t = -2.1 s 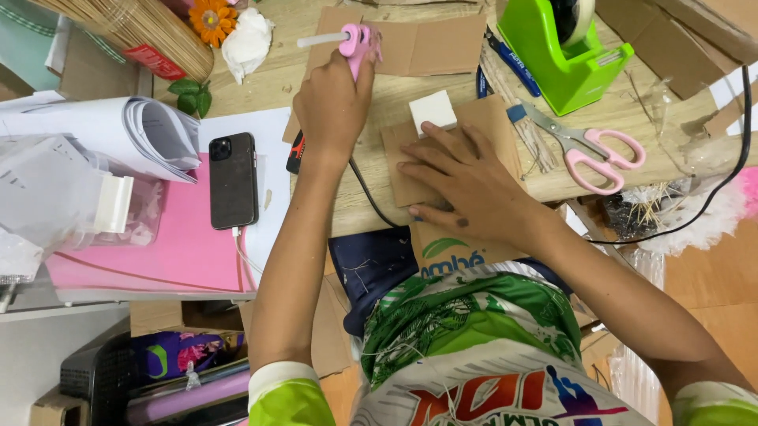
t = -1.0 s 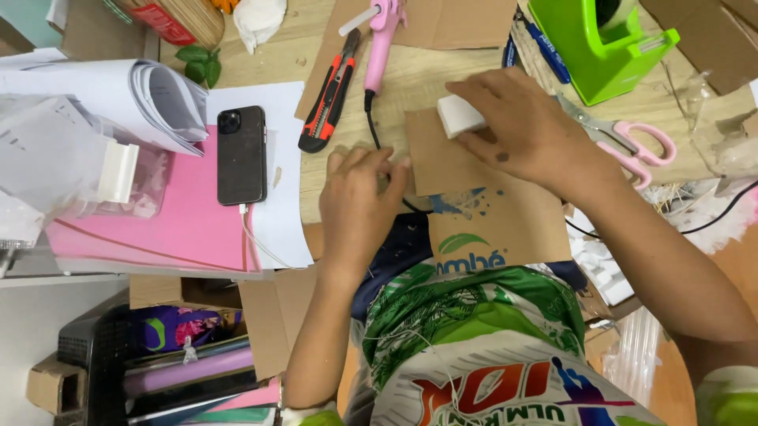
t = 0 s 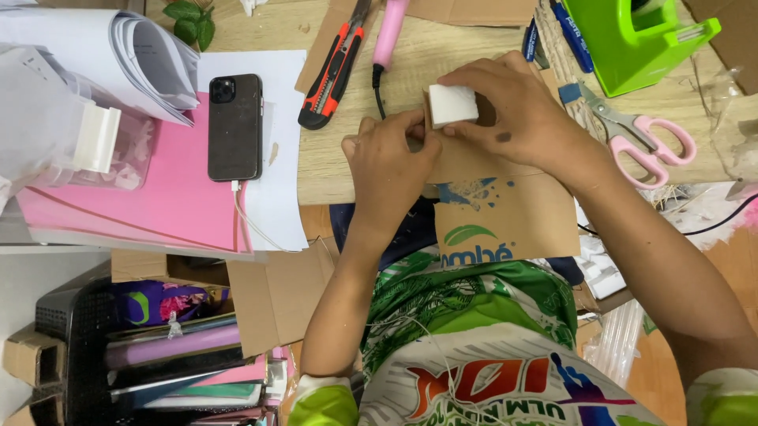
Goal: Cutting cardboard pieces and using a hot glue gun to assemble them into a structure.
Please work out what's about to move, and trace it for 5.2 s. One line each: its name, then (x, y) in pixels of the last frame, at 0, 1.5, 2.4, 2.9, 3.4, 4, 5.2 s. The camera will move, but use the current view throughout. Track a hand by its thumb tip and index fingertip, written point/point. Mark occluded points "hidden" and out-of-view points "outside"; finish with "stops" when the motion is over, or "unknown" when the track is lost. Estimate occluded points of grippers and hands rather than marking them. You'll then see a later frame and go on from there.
white foam block: (452, 105) (467, 105) (473, 99) (471, 99) (479, 97) (478, 98) (524, 245)
cardboard piece with blue and green logo: (500, 182) (501, 184) (510, 183) (506, 183) (514, 184) (510, 188) (531, 219)
left hand: (429, 140)/(425, 149) (436, 125)/(434, 102) (452, 123)/(435, 82) (448, 117)/(428, 86) (475, 125)/(461, 101) (460, 129)/(456, 127) (479, 256)/(485, 209)
right hand: (447, 127)/(442, 84) (462, 129)/(456, 87) (457, 122)/(455, 79) (456, 120)/(452, 74) (471, 121)/(473, 41) (477, 120)/(455, 56) (514, 254)/(541, 272)

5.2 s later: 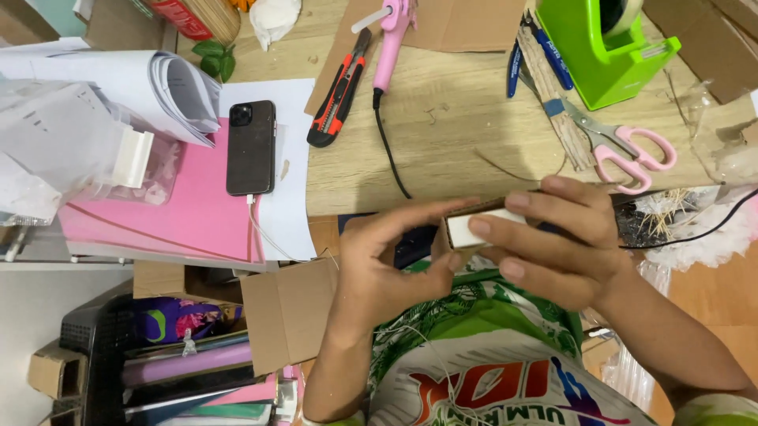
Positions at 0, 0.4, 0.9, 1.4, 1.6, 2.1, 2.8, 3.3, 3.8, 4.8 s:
white foam block: (483, 228) (479, 261) (479, 269) (480, 248) (484, 222) (460, 202) (462, 196) (442, 164) (422, 147) (425, 122)
cardboard piece with blue and green logo: (491, 208) (484, 241) (513, 231) (511, 216) (515, 198) (509, 211) (515, 198) (496, 218) (486, 201) (504, 192)
left hand: (461, 250)/(462, 207) (492, 286)/(478, 232) (489, 291)/(461, 241) (492, 282)/(461, 225) (472, 273)/(457, 202) (453, 235)/(443, 182) (476, 232)/(450, 135) (430, 169)/(447, 162) (432, 140)/(424, 121) (405, 59)/(376, 51)
right hand: (492, 249)/(510, 259) (494, 281)/(520, 302) (501, 284)/(606, 159) (493, 267)/(532, 238) (496, 241)/(525, 203) (470, 220)/(486, 185) (481, 215)/(473, 175) (462, 180)/(461, 132) (475, 156)/(473, 116) (471, 116)/(479, 115)

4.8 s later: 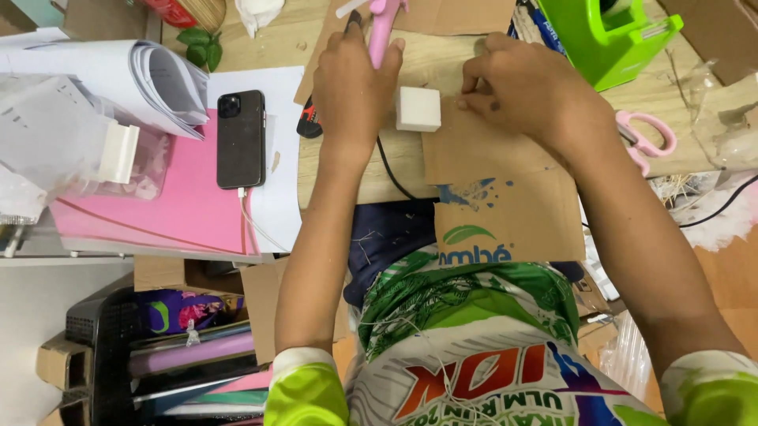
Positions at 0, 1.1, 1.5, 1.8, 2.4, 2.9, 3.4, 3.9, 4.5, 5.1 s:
pink hot glue gun: (383, 21) (408, 83) (387, 103) (422, 124) (432, 134) (303, 153) (330, 178) (406, 133) (465, 151) (475, 155)
white foam block: (418, 109) (430, 104) (422, 102) (413, 95) (442, 97) (456, 116) (514, 57) (499, 117) stops
cardboard piece with blue and green logo: (500, 180) (439, 195) (442, 189) (455, 186) (457, 192) (483, 188) (443, 124) (411, 128) stops
left hand: (396, 42)/(365, 34) (417, 103)/(428, 97) (401, 124)/(399, 102) (422, 146)/(410, 161) (431, 156)/(409, 174) (315, 174)/(329, 180) (349, 200)/(346, 207) (415, 156)/(413, 160) (464, 168)/(454, 179) (472, 174)/(440, 183)
right hand: (465, 102)/(474, 100) (466, 129)/(448, 80) (460, 130)/(435, 86) (461, 132)/(436, 88) (471, 150)/(495, 115) (504, 142)/(516, 102) (512, 113)/(508, 113) (512, 121)/(524, 118) (497, 124)/(491, 108) (498, 126)/(495, 109)

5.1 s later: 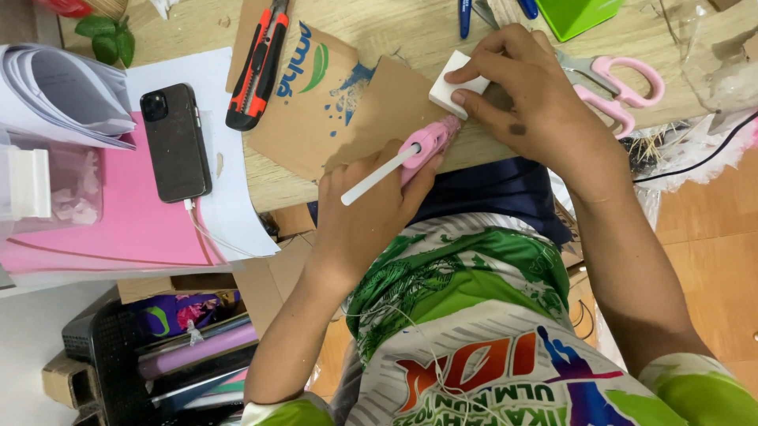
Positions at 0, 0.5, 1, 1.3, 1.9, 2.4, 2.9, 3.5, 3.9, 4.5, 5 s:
pink hot glue gun: (426, 146) (426, 144) (415, 141) (420, 139) (416, 149) (413, 142) (430, 144) (425, 135) (424, 148) (429, 150) (271, 183)
white foam block: (457, 85) (458, 85) (459, 84) (459, 84) (457, 85) (458, 84) (458, 84) (458, 83) (458, 83) (459, 85) (454, 62)
left hand: (433, 159)/(400, 172) (431, 158)/(397, 174) (424, 159)/(401, 166) (427, 154)/(402, 163) (420, 161)/(389, 181) (421, 154)/(398, 159) (433, 153)/(407, 165) (437, 151)/(407, 169) (432, 160)/(401, 178) (430, 161)/(400, 176) (295, 198)/(303, 213)
right hand: (459, 96)/(451, 77) (458, 96)/(450, 77) (459, 96)/(450, 78) (460, 95)/(452, 76) (460, 95)/(450, 77) (460, 93)/(450, 77) (459, 95)/(449, 77) (460, 95)/(451, 77) (459, 94)/(450, 77) (459, 93)/(451, 76) (483, 61)/(490, 21)

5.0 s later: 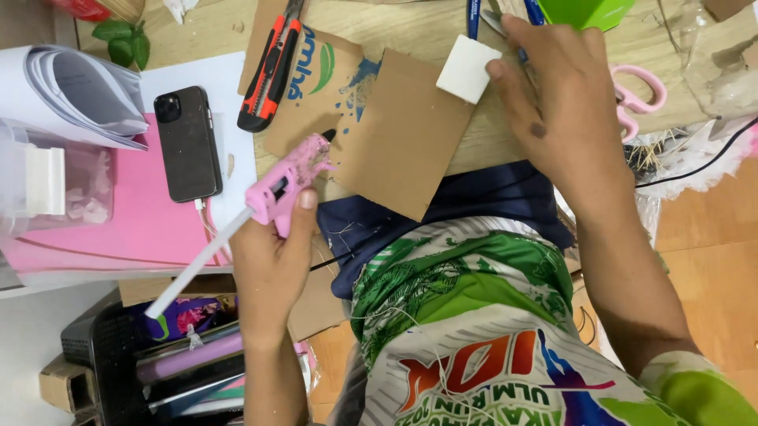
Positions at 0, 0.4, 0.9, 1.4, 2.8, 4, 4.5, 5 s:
pink hot glue gun: (288, 181) (366, 148) (364, 146) (368, 148) (425, 155) (436, 143) (442, 144) (442, 145)
white foam block: (468, 69) (466, 78) (457, 90) stops
left hand: (311, 196)/(318, 212) (378, 167)/(379, 143) (377, 165)/(374, 136) (379, 170)/(358, 207) (428, 173)/(416, 181) (447, 157)/(419, 168) (452, 155)/(414, 176) (451, 157)/(414, 180)
right hand: (497, 67)/(503, 30) (467, 94)/(483, 53) (460, 108)/(462, 79) (459, 111)/(455, 83) (471, 97)/(456, 85) (477, 92)/(451, 78) stops

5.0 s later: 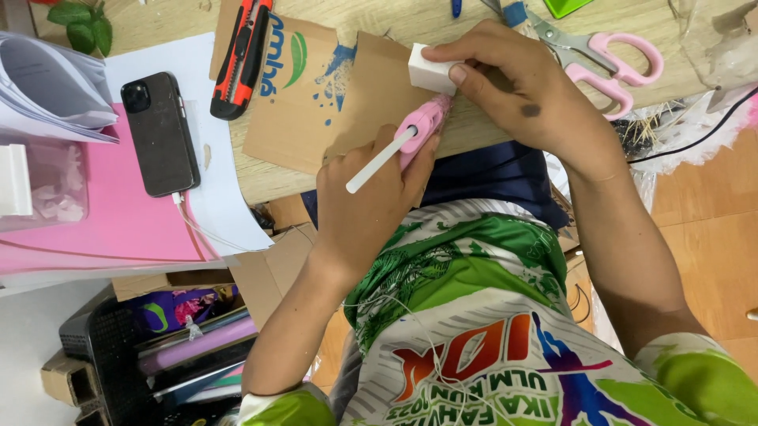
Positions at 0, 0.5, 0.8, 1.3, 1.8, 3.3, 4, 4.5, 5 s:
pink hot glue gun: (422, 125) (419, 129) (420, 128) (417, 138) (413, 138) (409, 154) (405, 162) (403, 172) (397, 171)
left hand: (432, 139)/(394, 164) (430, 143)/(392, 167) (430, 144)/(392, 168) (424, 156)/(393, 172) (422, 152)/(393, 168) (414, 169)/(387, 179) (413, 176)/(384, 186) (414, 188)/(388, 192) (405, 186)/(381, 190)

